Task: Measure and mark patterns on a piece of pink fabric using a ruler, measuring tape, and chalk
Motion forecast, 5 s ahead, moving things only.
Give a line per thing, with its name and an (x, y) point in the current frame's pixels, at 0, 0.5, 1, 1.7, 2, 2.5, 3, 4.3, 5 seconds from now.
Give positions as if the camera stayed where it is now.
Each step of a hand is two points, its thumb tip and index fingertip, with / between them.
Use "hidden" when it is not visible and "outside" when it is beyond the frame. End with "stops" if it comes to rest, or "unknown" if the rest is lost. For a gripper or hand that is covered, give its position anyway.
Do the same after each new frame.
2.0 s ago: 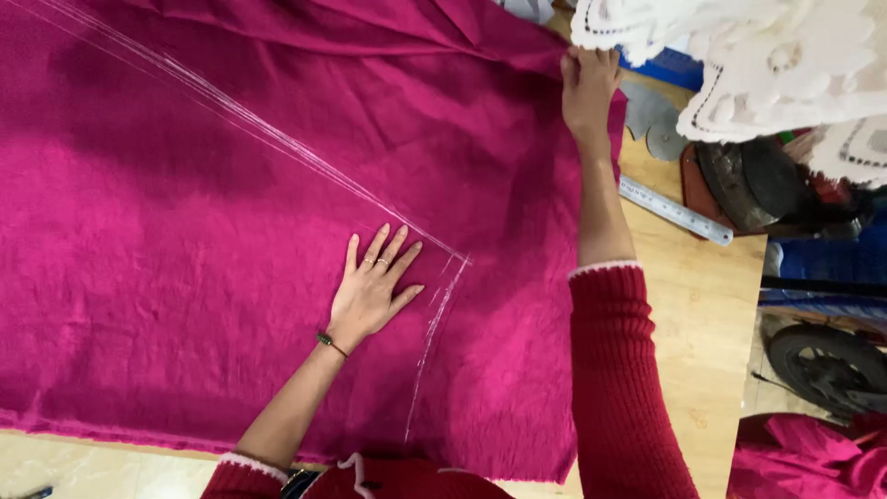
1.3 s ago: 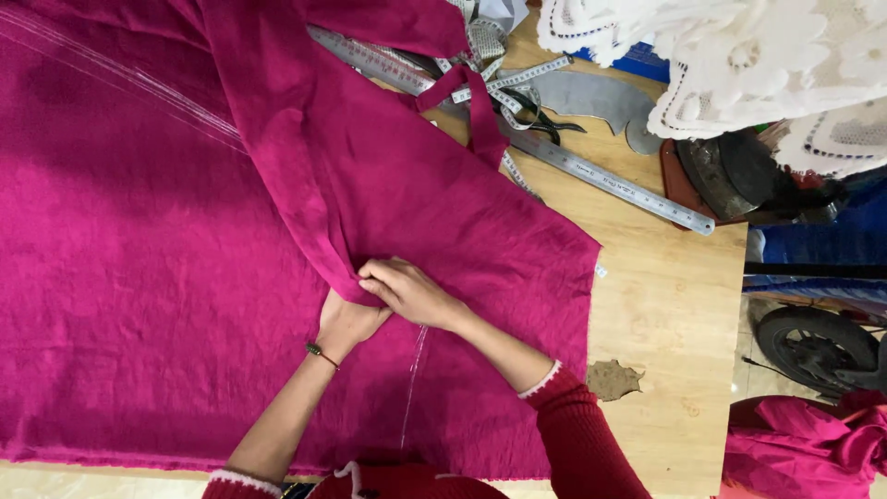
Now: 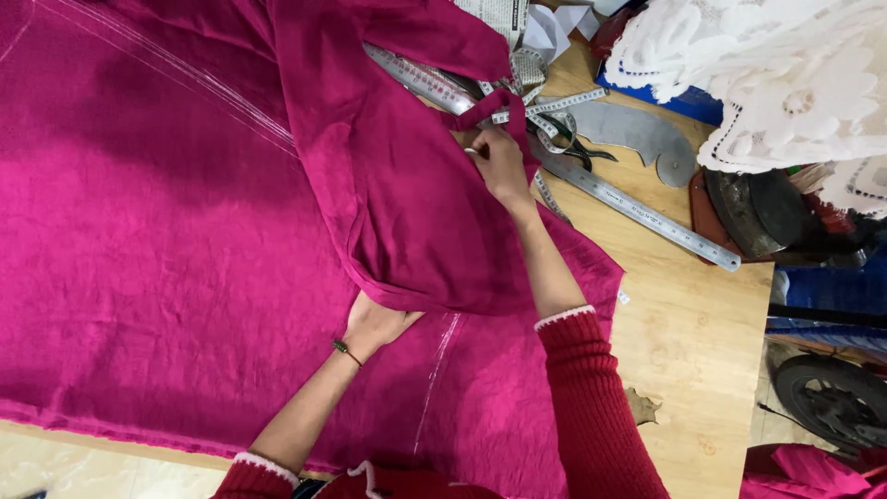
large pink fabric sheet: (430, 222) (431, 220) (417, 211) (417, 210) (415, 211) (423, 217) (421, 215) (429, 229) (429, 229)
white tailor's chalk: (471, 151) (505, 145) (466, 128) (465, 123) (459, 118) (574, 154) (537, 127) (585, 197) hidden
right hand: (468, 150)/(474, 145) (501, 149)/(511, 141) (464, 127)/(472, 124) (460, 132)/(469, 123) (452, 125)/(462, 118) (564, 159)/(576, 154) (528, 127)/(539, 124) (581, 199)/(592, 195) (590, 207)/(602, 199)

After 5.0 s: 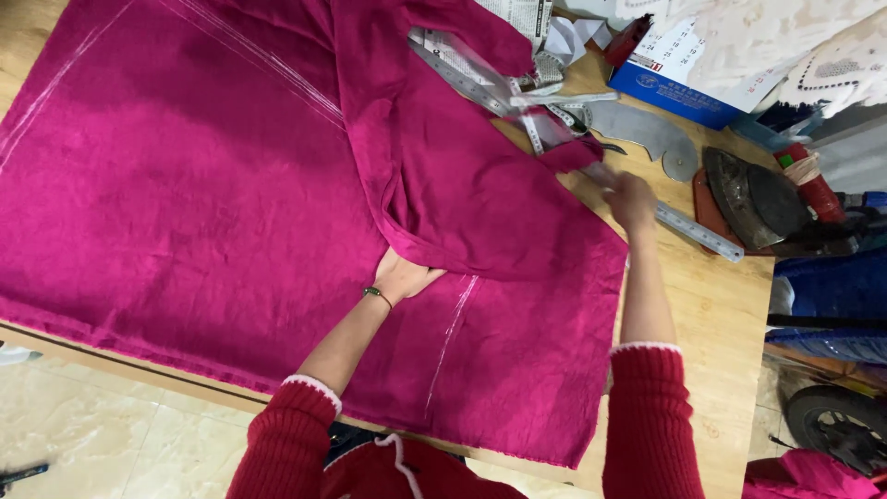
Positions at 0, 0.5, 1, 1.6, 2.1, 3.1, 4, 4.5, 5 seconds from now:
large pink fabric sheet: (450, 194) (462, 142) (439, 160) stops
chalk-outlined pink fabric piece: (229, 208) (229, 208) (229, 208) (252, 219) stops
clear plastic ruler: (534, 128) (663, 310) (729, 416) (562, 329) (568, 302) stops
white tailor's chalk: hidden hidden hidden (504, 482) (492, 389) (499, 265) (475, 294) (461, 325) (447, 362)
left hand: (448, 264)/(443, 246) (505, 192)/(518, 162) (484, 225)/(499, 212) (442, 249)/(449, 247) (478, 260)/(495, 249) (480, 262)/(493, 257) (454, 289)/(469, 287) (433, 341)/(449, 334) (418, 379)/(436, 373)
right hand: (599, 194)/(611, 188) (746, 408)/(747, 425) outside (504, 481)/(501, 493) (487, 383)/(490, 386) (502, 266)/(502, 259) (475, 296)/(477, 290) (462, 327)/(462, 324) (452, 361)/(454, 360)

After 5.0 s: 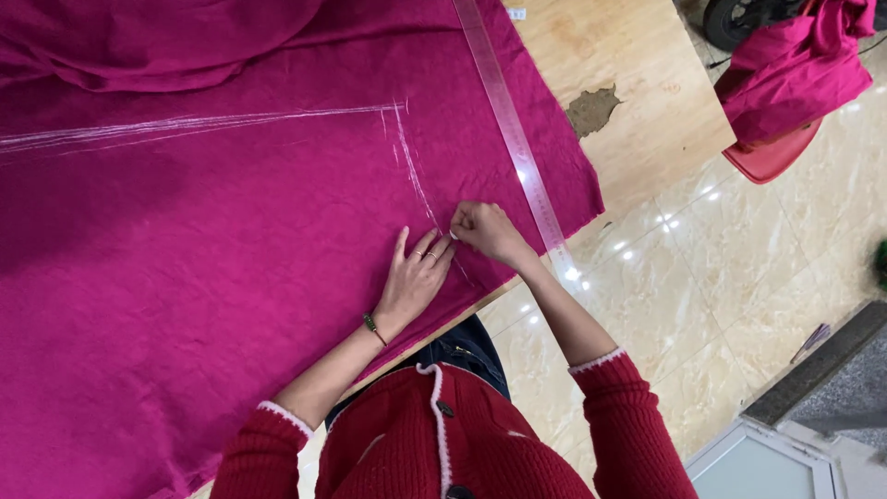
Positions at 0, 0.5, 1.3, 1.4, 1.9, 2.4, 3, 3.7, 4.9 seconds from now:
chalk-outlined pink fabric piece: (187, 291) (187, 291) (169, 291) (187, 313) stops
clear plastic ruler: (513, 139) (513, 139) (523, 149) (531, 134) (288, 209) (356, 275) (417, 222) (414, 221) (427, 228)
white tailor's chalk: (453, 234) (501, 281) (509, 307) (510, 310) (515, 327) (492, 231) (412, 89) (405, 92) (441, 203)
left hand: (445, 267)/(454, 249) (465, 281)/(459, 257) (268, 350)/(234, 361) (346, 321)/(328, 323) (336, 241)/(353, 224) (365, 295)/(350, 276) (427, 220)/(410, 193) (422, 221)/(405, 192) (433, 226)/(412, 200)
right hand: (456, 230)/(457, 228) (499, 283)/(493, 276) (574, 262)/(568, 266) (590, 266)/(583, 271) (520, 321)/(519, 323) (494, 231)/(498, 234) (411, 83)/(410, 78) (405, 88)/(402, 84) (439, 201)/(433, 197)

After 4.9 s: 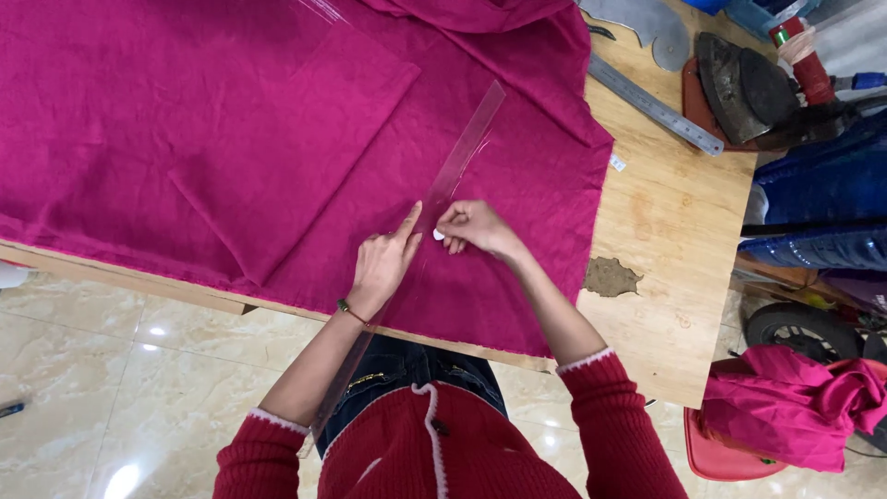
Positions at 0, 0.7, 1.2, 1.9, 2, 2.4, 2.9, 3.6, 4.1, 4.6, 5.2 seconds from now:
large pink fabric sheet: (388, 159) (388, 159) (388, 159) (388, 159) (388, 159) (376, 194) (394, 196) (407, 195) (417, 198) (417, 188) (423, 182)
clear plastic ruler: (413, 243) (412, 265) (402, 281) (401, 288) (397, 288) (326, 290) (320, 319) (296, 312) (330, 315) (338, 312) (305, 327)
white tailor's chalk: (439, 233) (440, 226) (441, 229) (400, 373) (432, 347) (548, 321) (575, 181) (586, 157) (543, 328) (522, 219) (555, 168)
left hand: (416, 239)/(420, 206) (412, 263)/(411, 231) (404, 284)/(402, 251) (404, 286)/(402, 254) (399, 293)/(398, 265) (313, 326)/(319, 323) (331, 338)/(313, 335) (332, 343)/(298, 355) (344, 331)/(328, 338) (357, 328)/(342, 330) (328, 334)/(315, 337)
right hand: (439, 229)/(438, 223) (446, 221)/(442, 217) (444, 226)/(442, 220) (402, 372)/(394, 359) (441, 344)/(431, 335) (550, 320)/(552, 320) (588, 179)/(585, 181) (599, 157)/(600, 152) (546, 323)/(547, 324) (520, 220)/(525, 219) (562, 168)/(567, 162)

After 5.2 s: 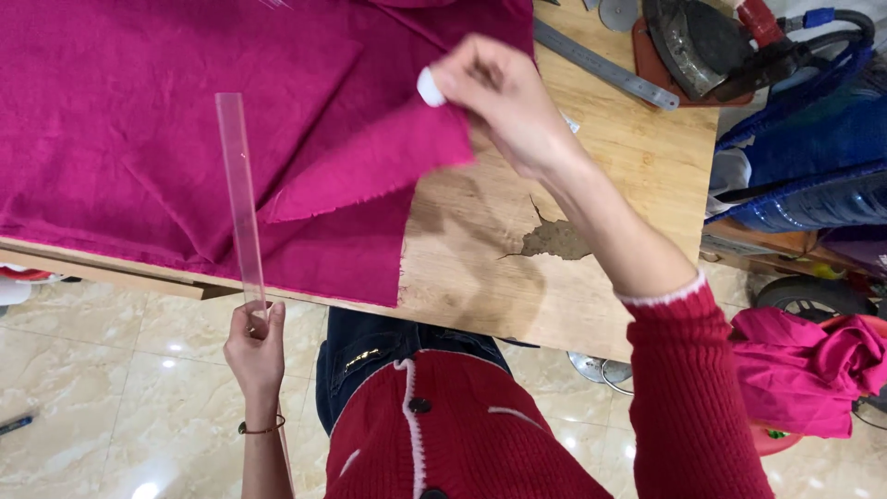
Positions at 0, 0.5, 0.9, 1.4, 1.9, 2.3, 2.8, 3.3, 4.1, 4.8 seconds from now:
large pink fabric sheet: (346, 139) (346, 160) (344, 162) (340, 157) (357, 138) stops
chalk-outlined pink fabric piece: (152, 118) (152, 118) (152, 118) (152, 118) (152, 118) (152, 118) (152, 118) (152, 118) (152, 118) (66, 52)
clear plastic ruler: (254, 298) (281, 290) (299, 293) (306, 304) (296, 312) (259, 337) (128, 363) outside outside outside
white tailor's chalk: (431, 86) (502, 297) (514, 300) (533, 296) (445, 310) (387, 305) (227, 340) outside outside outside
left hand: (277, 304)/(266, 308) (302, 301)/(288, 303) (316, 310)/(303, 312) (323, 322)/(304, 323) (313, 326)/(294, 328) (281, 351)/(262, 353) (152, 381)/(140, 382) outside outside outside
right hand: (434, 83)/(444, 80) (503, 293)/(504, 293) (517, 295)/(518, 297) (539, 293)/(537, 297) (445, 310)/(446, 306) (388, 304)/(390, 301) (233, 336)/(223, 329) outside outside outside

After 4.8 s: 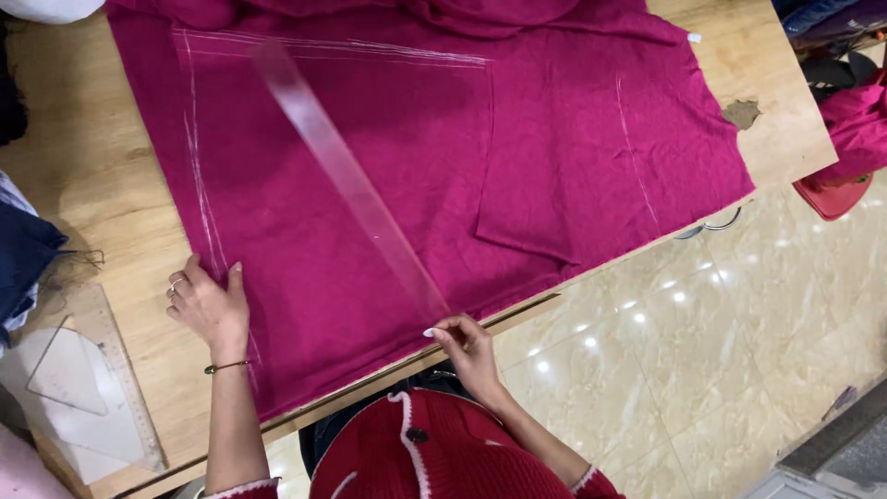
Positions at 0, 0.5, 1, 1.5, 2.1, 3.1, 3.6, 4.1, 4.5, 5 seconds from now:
chalk-outlined pink fabric piece: (353, 194) (386, 200) (383, 202) (384, 200) (386, 198) (363, 203) (388, 168) (441, 176) (466, 179) hidden
clear plastic ruler: (381, 229) (372, 236) (373, 231) (372, 237) (382, 230) (433, 225) (492, 189) (568, 176) (574, 166) (561, 178)
white tailor's chalk: (430, 333) (420, 335) (423, 333) (423, 335) (428, 333) (471, 333) (528, 293) (577, 273) (582, 269) (560, 286)
left hand: (238, 268)/(197, 258) (259, 269)/(256, 261) (245, 249)/(203, 240) (228, 220)/(204, 220) (257, 244)/(227, 246) (309, 307)/(300, 302) (432, 225)/(426, 224) (436, 207)/(402, 190) (481, 150)/(475, 147) unknown
right hand: (432, 331)/(434, 329) (427, 333)/(427, 332) (430, 331)/(430, 331) (430, 333)/(431, 333) (433, 330)/(434, 329) (476, 331)/(477, 332) (533, 291)/(533, 290) (582, 271)/(581, 270) (590, 267)/(588, 266) (566, 285)/(566, 283)

